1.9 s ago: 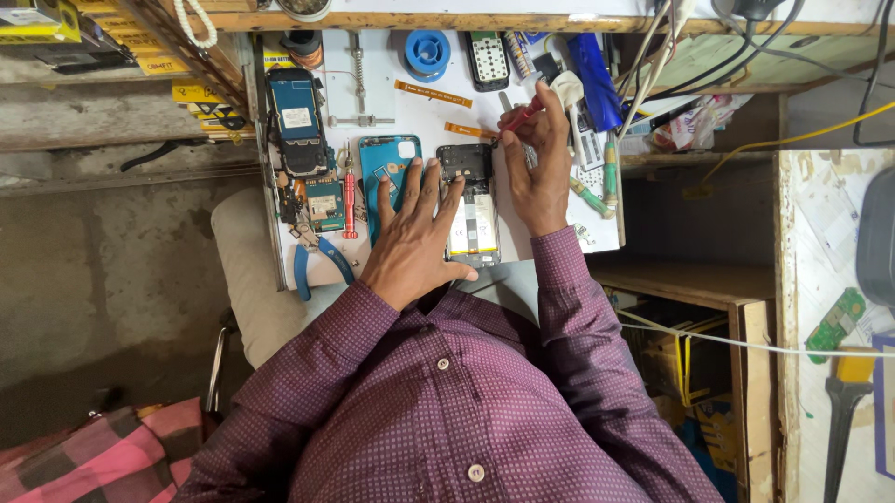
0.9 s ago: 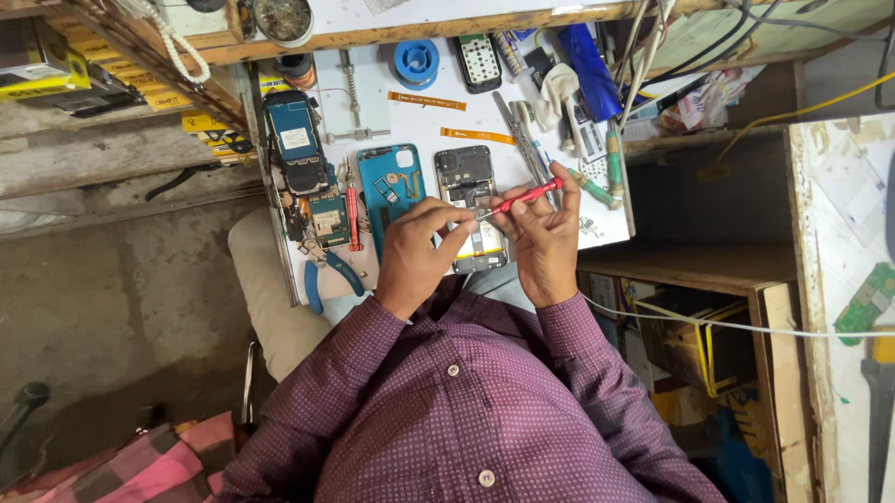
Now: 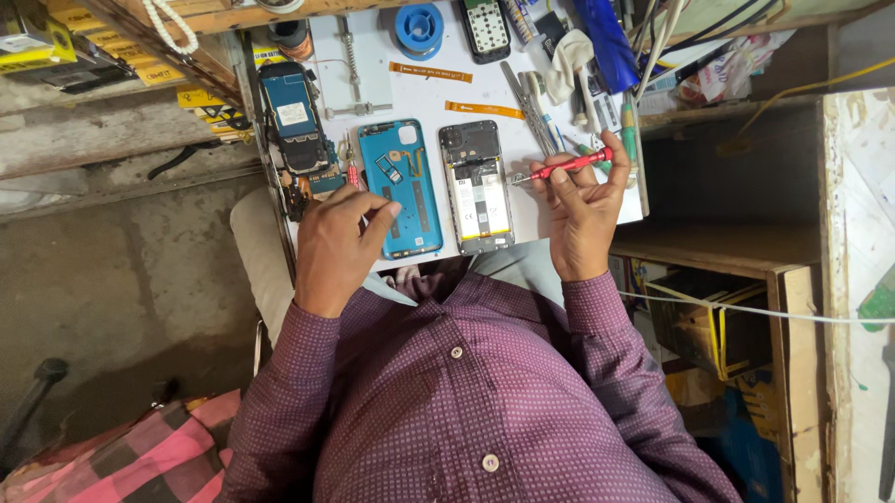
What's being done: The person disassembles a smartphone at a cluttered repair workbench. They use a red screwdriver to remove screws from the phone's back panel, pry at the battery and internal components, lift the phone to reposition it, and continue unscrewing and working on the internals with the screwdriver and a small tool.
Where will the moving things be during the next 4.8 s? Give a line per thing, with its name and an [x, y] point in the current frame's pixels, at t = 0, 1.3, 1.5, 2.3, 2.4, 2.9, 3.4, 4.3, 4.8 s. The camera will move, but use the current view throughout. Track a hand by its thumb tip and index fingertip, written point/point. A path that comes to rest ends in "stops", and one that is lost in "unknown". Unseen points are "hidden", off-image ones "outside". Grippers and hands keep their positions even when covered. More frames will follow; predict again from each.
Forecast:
red precision screwdriver: [565, 166] [545, 108] [527, 111] [512, 100] [513, 101] [513, 97] stops
left hand: [396, 208]/[385, 213] [486, 261]/[463, 186] stops
right hand: [557, 172]/[604, 131] [527, 114]/[576, 65] [514, 121]/[539, 70] [513, 107]/[521, 55] [503, 114]/[510, 69] [504, 110]/[516, 62] [503, 106]/[517, 58] [507, 113]/[525, 55] [505, 111]/[528, 50]

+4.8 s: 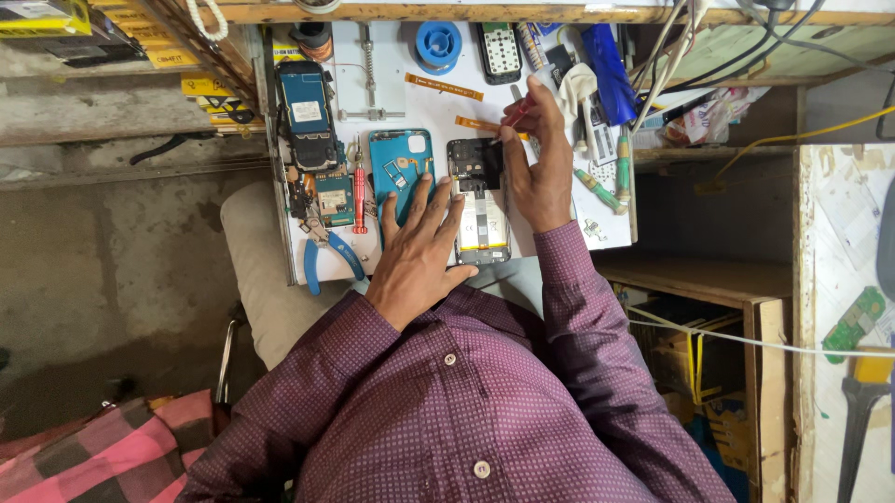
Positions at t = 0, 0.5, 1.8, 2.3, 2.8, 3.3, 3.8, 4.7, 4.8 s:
red precision screwdriver: [516, 115] [516, 115] [554, 162] [557, 129] [531, 116] [520, 116] [516, 115] [483, 121] [490, 122]
left hand: [473, 275]/[456, 199] [474, 274]/[458, 199] [415, 252]/[407, 238] [471, 275]/[450, 203] [472, 276]/[453, 206] stops
right hand: [507, 132]/[534, 77] [504, 135]/[536, 82] [536, 172]/[594, 124] [537, 137]/[601, 96] [512, 125]/[570, 78] [499, 131]/[547, 81] [497, 128]/[542, 80] [479, 139]/[477, 98] [479, 133]/[484, 99]

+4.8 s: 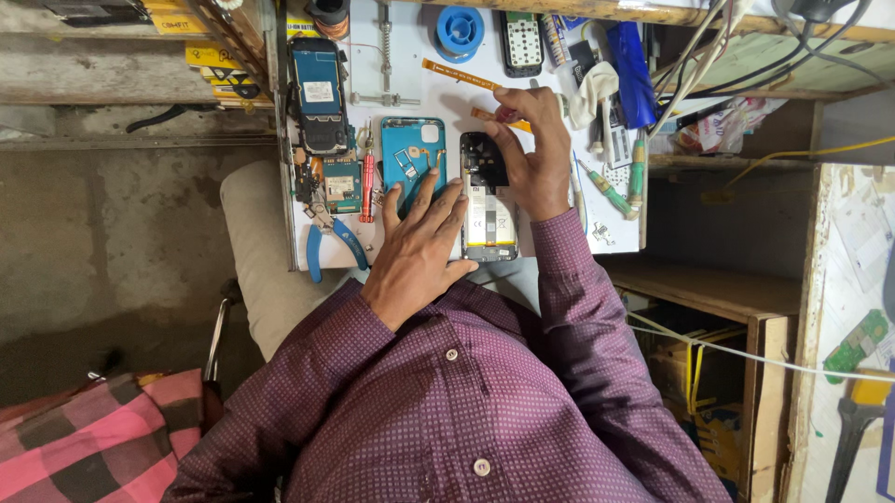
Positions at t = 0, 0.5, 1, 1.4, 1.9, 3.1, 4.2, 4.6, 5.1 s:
red precision screwdriver: [503, 115] [506, 110] [504, 107] [503, 110] [508, 106] [509, 106] [537, 143] [558, 124] [541, 121]
left hand: [472, 270]/[461, 201] [470, 269]/[459, 199] [471, 268]/[460, 200] [470, 268]/[460, 199] [471, 269]/[460, 199] [470, 267]/[459, 198] [465, 198]/[459, 177] [470, 206]/[463, 192] [455, 204]/[450, 192]
right hand: [491, 125]/[500, 91] [512, 119]/[522, 81] [498, 122]/[514, 73] [507, 117]/[519, 73] [498, 123]/[526, 69] [500, 126]/[531, 67] [527, 150]/[579, 104] [539, 130]/[598, 95] [524, 128]/[577, 86]

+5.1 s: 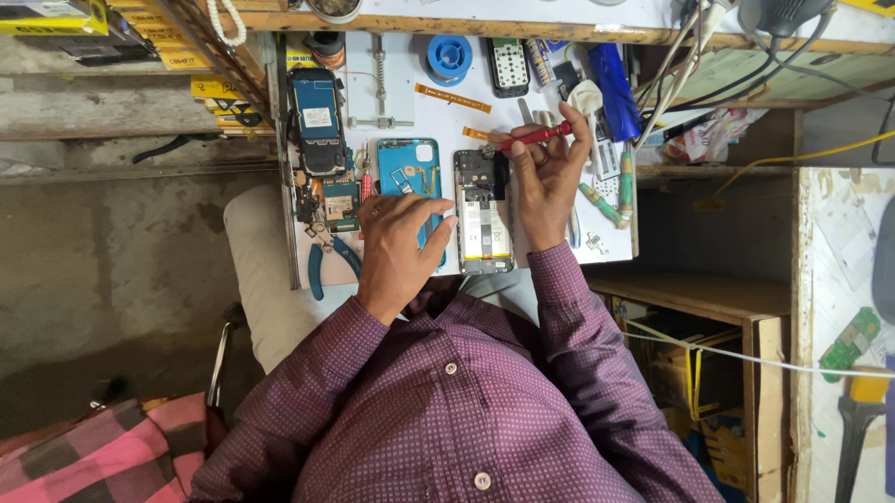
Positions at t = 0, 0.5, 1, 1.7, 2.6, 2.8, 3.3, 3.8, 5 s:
red precision screwdriver: [531, 138] [534, 149] [528, 185] [532, 186] [534, 139] [534, 138] [530, 137] [497, 133] [494, 128]
left hand: [452, 221]/[447, 209] [448, 207]/[443, 204] [471, 218]/[467, 203] [474, 223]/[467, 208] [449, 228]/[449, 220] [450, 227]/[448, 218] [451, 227]/[449, 218] [484, 274]/[462, 214] [475, 285]/[455, 212]
right hand: [516, 145]/[564, 104] [533, 151]/[571, 116] [521, 187]/[559, 148] [520, 189]/[561, 153] [519, 144]/[567, 107] [519, 143]/[567, 106] [515, 146]/[557, 105] [493, 149]/[495, 107] [486, 145]/[497, 95]

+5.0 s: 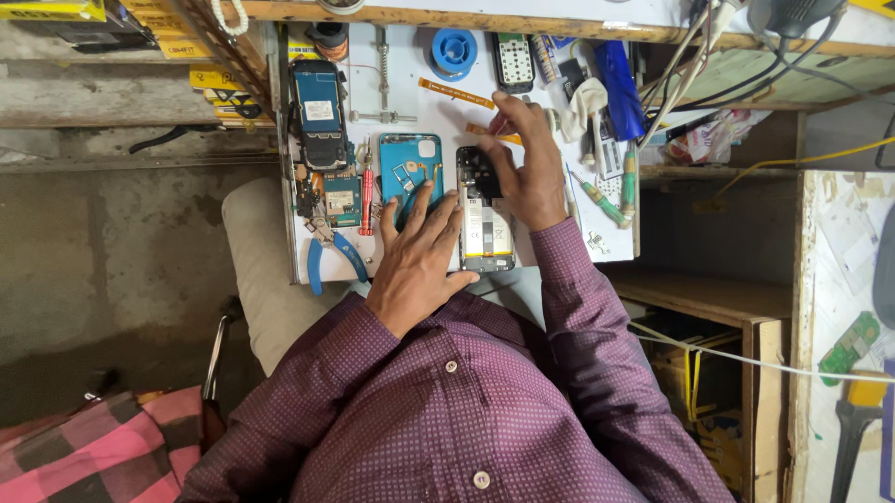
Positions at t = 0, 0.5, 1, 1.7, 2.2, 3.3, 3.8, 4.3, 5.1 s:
red precision screwdriver: [496, 124] [501, 122] [509, 121] [536, 119] [511, 133] [515, 119] [538, 118] [519, 151] [556, 149]
left hand: [474, 282]/[456, 209] [474, 281]/[454, 206] [473, 282]/[454, 208] [474, 283]/[453, 209] [474, 282]/[455, 209] [473, 282]/[455, 206] [479, 278]/[457, 210] [465, 203]/[455, 185] [426, 223]/[418, 210]
right hand: [488, 142]/[501, 92] [495, 143]/[511, 86] [498, 137]/[528, 83] [517, 127]/[575, 77] [496, 148]/[513, 104] [499, 135]/[539, 82] [515, 130]/[578, 75] [508, 163]/[552, 112] [537, 159]/[595, 117]

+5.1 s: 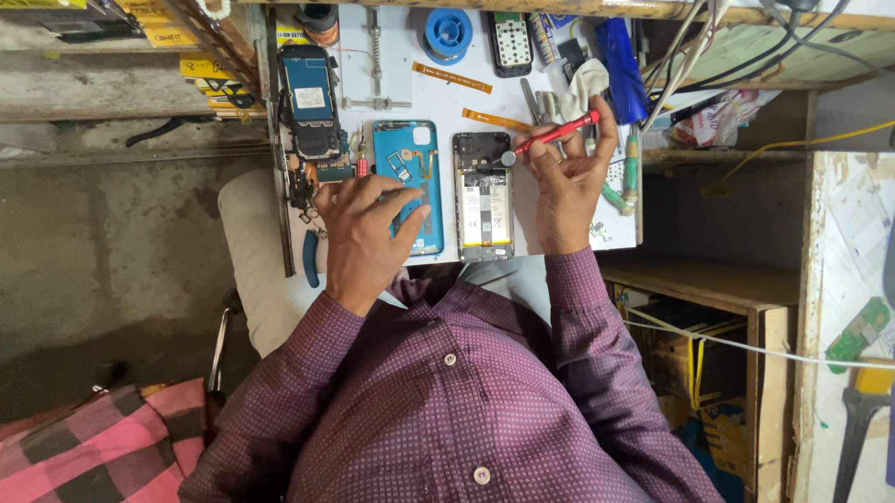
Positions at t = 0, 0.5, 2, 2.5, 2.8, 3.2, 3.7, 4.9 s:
red precision screwdriver: [557, 134] [534, 99] [481, 104] [476, 98] [485, 98] [478, 98] [484, 98] [485, 93]
left hand: [424, 212]/[416, 199] [470, 269]/[456, 207] stops
right hand: [536, 145]/[596, 100] [508, 113]/[576, 57] [465, 116]/[475, 78] [475, 109]/[479, 69] [476, 113]/[486, 68] [476, 112]/[482, 61] [467, 121]/[494, 60] [472, 118]/[495, 52]

